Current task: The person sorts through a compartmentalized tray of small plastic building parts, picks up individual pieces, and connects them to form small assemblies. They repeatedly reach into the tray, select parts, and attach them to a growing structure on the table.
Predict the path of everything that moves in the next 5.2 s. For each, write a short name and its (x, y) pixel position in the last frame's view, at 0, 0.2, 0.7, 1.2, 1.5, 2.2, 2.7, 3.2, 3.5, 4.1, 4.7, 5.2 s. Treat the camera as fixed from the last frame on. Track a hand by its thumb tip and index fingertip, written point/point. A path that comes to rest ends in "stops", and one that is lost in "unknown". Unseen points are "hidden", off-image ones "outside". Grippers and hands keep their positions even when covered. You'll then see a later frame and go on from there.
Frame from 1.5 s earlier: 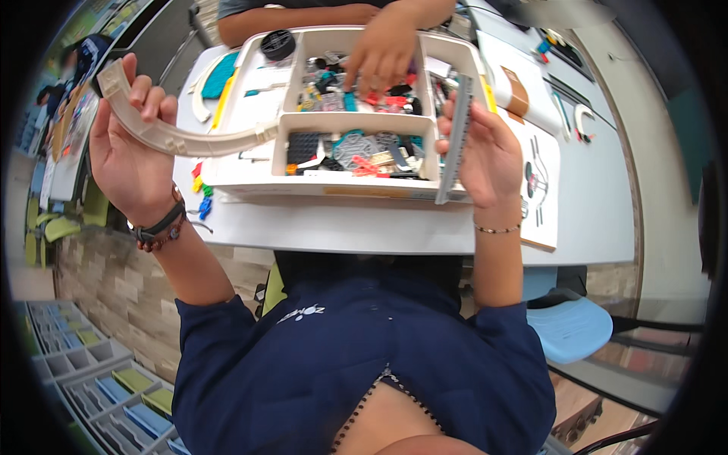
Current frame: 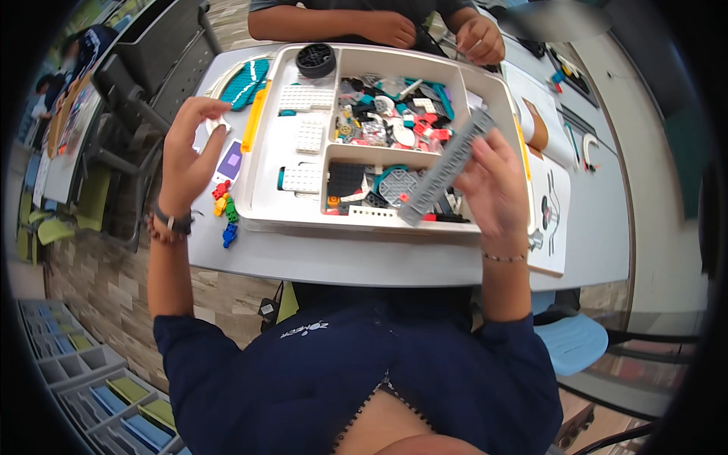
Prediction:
gray straight gear rack: (446, 167) (406, 163) (334, 153) (227, 93) hidden hidden hidden hidden hidden hidden hidden hidden
teal and white beam assembly: (572, 142) (572, 142) (572, 142) (572, 142) (572, 142) (571, 145) (606, 159) (550, 162) (494, 194) (301, 163) (224, 184) (194, 132)
left hand: (218, 130)/(227, 108) (352, 196)/(355, 161) (308, 162)/(350, 168) (220, 103)/(223, 105) (236, 119)/(235, 107) (203, 164)/(206, 147) (287, 166)/(290, 144) (470, 213)/(476, 162) (513, 212)/(514, 174) (299, 131)/(327, 123) (224, 152)/(243, 128) (200, 114)/(193, 115)
right hand: (480, 141)/(471, 132) (438, 135)/(435, 133) (428, 164)/(419, 154) (543, 225)/(537, 213) (585, 254)/(581, 246) (567, 160)/(574, 161) (603, 179)/(592, 170) (567, 204)/(543, 189) (525, 231)/(497, 225) (587, 171)/(585, 170) (583, 160)/(586, 169) (599, 169)/(596, 174)

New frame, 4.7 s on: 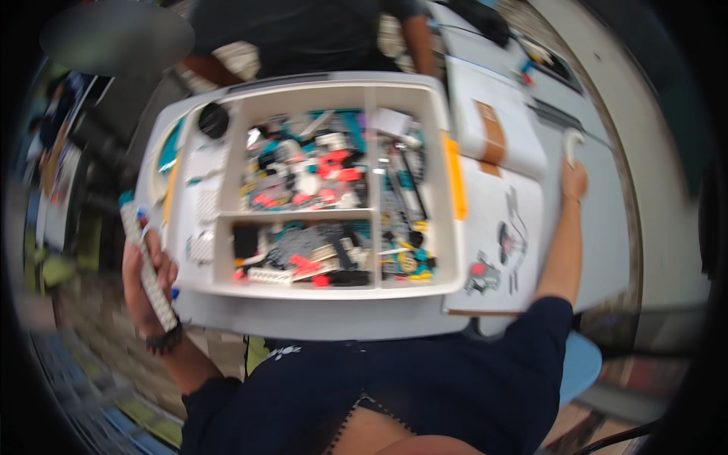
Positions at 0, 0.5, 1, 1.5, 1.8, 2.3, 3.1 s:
teal and white beam assembly: (147, 262) (138, 202) (165, 172) (163, 196) (162, 213) hidden hidden
white curved rack with black and red attachment: (570, 144) (583, 144) (591, 175) (544, 192) (455, 189) (256, 237) (208, 313)
left hand: (130, 245)/(146, 216) (134, 190)/(134, 188) (166, 168)/(166, 164) (185, 178)/(178, 169) (153, 173)/(146, 159) (295, 339)/(314, 285) (329, 335)/(321, 288)
right hand: (565, 156)/(570, 165) (581, 168)/(579, 173) (580, 238)/(581, 230) (522, 283)/(538, 274) (453, 295)/(475, 275) (344, 314)/(343, 298) (343, 301)/(352, 298)

